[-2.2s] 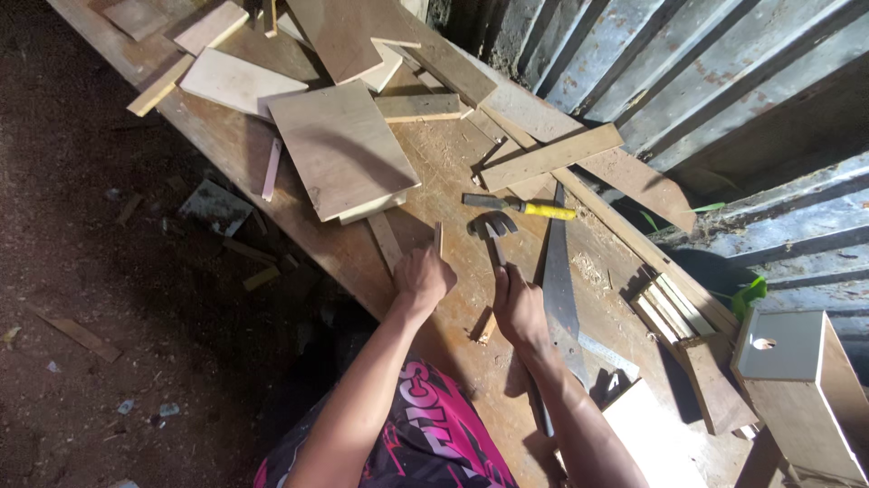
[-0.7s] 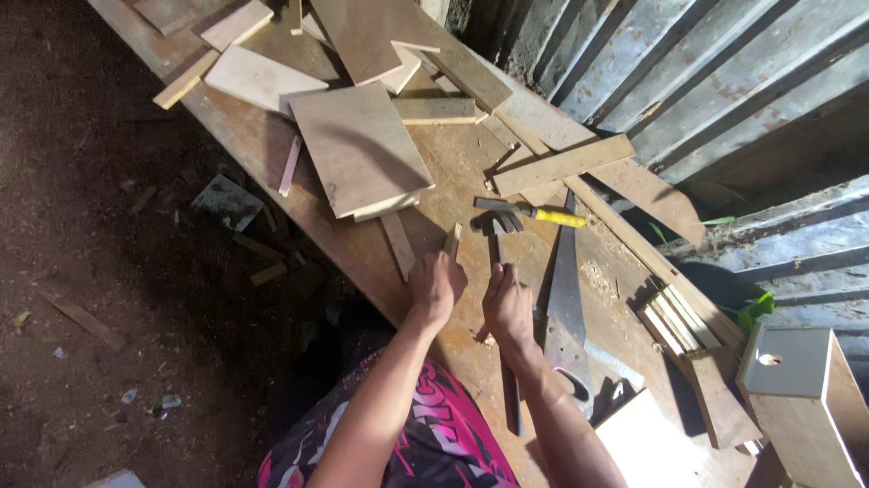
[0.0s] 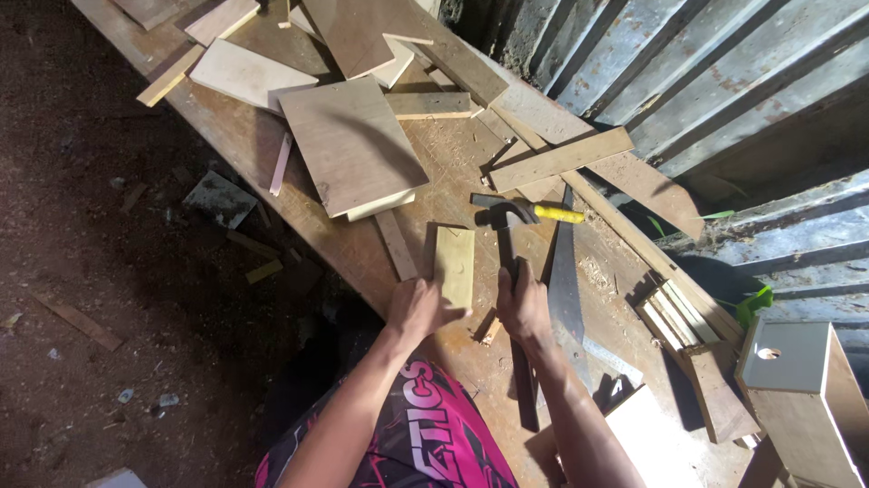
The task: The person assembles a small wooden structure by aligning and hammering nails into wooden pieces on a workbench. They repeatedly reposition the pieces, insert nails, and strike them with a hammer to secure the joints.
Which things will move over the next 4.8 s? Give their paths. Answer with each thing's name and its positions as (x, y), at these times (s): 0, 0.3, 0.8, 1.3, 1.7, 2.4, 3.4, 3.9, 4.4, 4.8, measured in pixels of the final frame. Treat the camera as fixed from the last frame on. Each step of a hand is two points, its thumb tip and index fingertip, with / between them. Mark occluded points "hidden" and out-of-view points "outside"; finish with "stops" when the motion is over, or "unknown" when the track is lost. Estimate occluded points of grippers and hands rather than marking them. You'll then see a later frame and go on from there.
claw hammer: (509, 264) (496, 269) (492, 262) (474, 277) (517, 316) (493, 219) (466, 204) (435, 186) (474, 229) (456, 197)
small yellowish wooden block: (454, 268) (453, 268) (449, 266) (445, 270) (434, 273) (430, 272) (429, 260) (431, 269) (431, 262) (440, 260)
left hand: (465, 306)/(442, 263) (457, 311)/(439, 265) (457, 311)/(437, 265) (459, 314)/(436, 268) (452, 306)/(431, 275) (448, 309)/(428, 266) (441, 300)/(426, 266) (455, 308)/(430, 267) stops
right hand: (503, 272)/(512, 262) (489, 267)/(497, 260) (483, 261)/(493, 255) (466, 278)/(471, 270) (493, 284)/(479, 286) (469, 214)/(476, 194) (458, 202)/(455, 206) (419, 57)/(420, 88) (514, 168)/(501, 183) (465, 98)/(457, 125)

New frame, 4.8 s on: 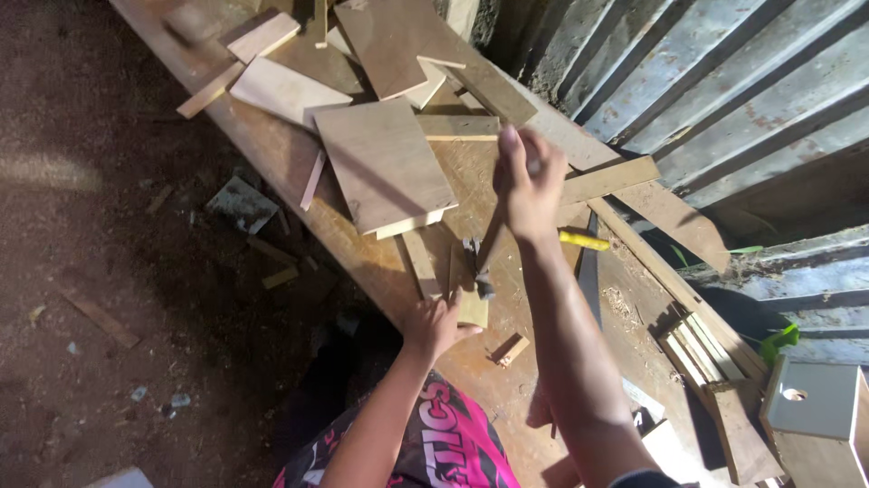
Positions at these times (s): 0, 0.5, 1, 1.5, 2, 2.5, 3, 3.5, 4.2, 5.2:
claw hammer: (496, 228) (514, 315) (530, 315) (539, 320) (584, 300) (573, 352) (539, 367) (566, 361) (560, 356) (575, 314)
left hand: (481, 333)/(459, 284) (484, 331)/(458, 283) (470, 314)/(450, 279) (448, 268)/(447, 273) (467, 247)/(471, 246) (470, 250)/(476, 258) (475, 274)/(490, 264) (483, 312)/(490, 282) (482, 319)/(485, 318) (493, 326)/(497, 322)
right hand: (511, 133)/(500, 158) (520, 328)/(519, 329) (604, 356)/(582, 370) (655, 372)/(622, 383) (710, 314)/(649, 309) (618, 388)/(598, 363) (540, 397)/(543, 422) (563, 393)/(571, 417) (552, 389)/(562, 420) (557, 356)/(561, 379)

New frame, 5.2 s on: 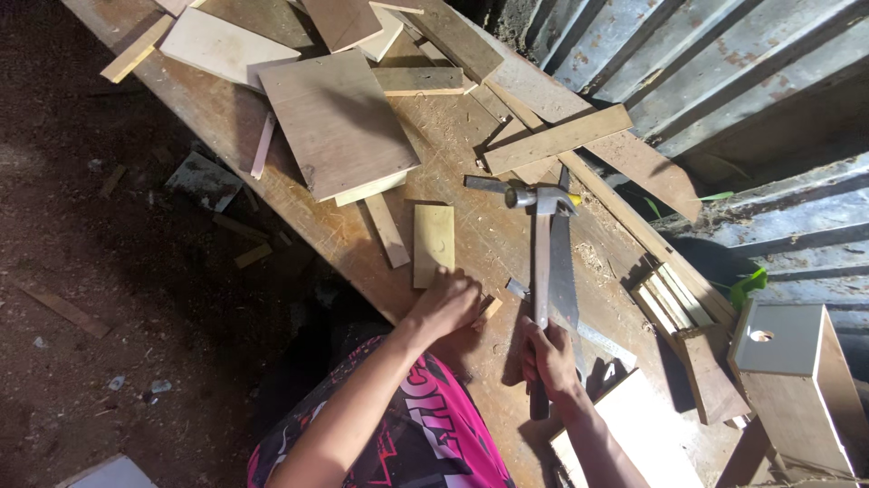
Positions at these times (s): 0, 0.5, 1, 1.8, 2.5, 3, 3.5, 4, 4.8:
claw hammer: (542, 278) (525, 282) (502, 293) (484, 285) (476, 288) (474, 287) (473, 285) (480, 282) (476, 291)
small yellowish wooden block: (433, 245) (433, 245) (433, 245) (433, 245) (433, 245) (433, 245) (421, 262) (430, 264) (430, 267)
small metal nail: hidden (447, 247) (423, 225) (429, 228) (432, 227) (431, 225) hidden hidden hidden
left hand: (465, 297)/(468, 293) (452, 252)/(452, 251) (432, 223)/(431, 219) (431, 225)/(434, 219) (428, 225)/(422, 227) (427, 223)/(426, 221) (441, 248)/(433, 217) (445, 247)/(432, 219) (444, 287)/(430, 231)
right hand: (526, 321)/(531, 343) (514, 321)/(522, 345) (496, 333)/(507, 341) (480, 321)/(490, 333) stops

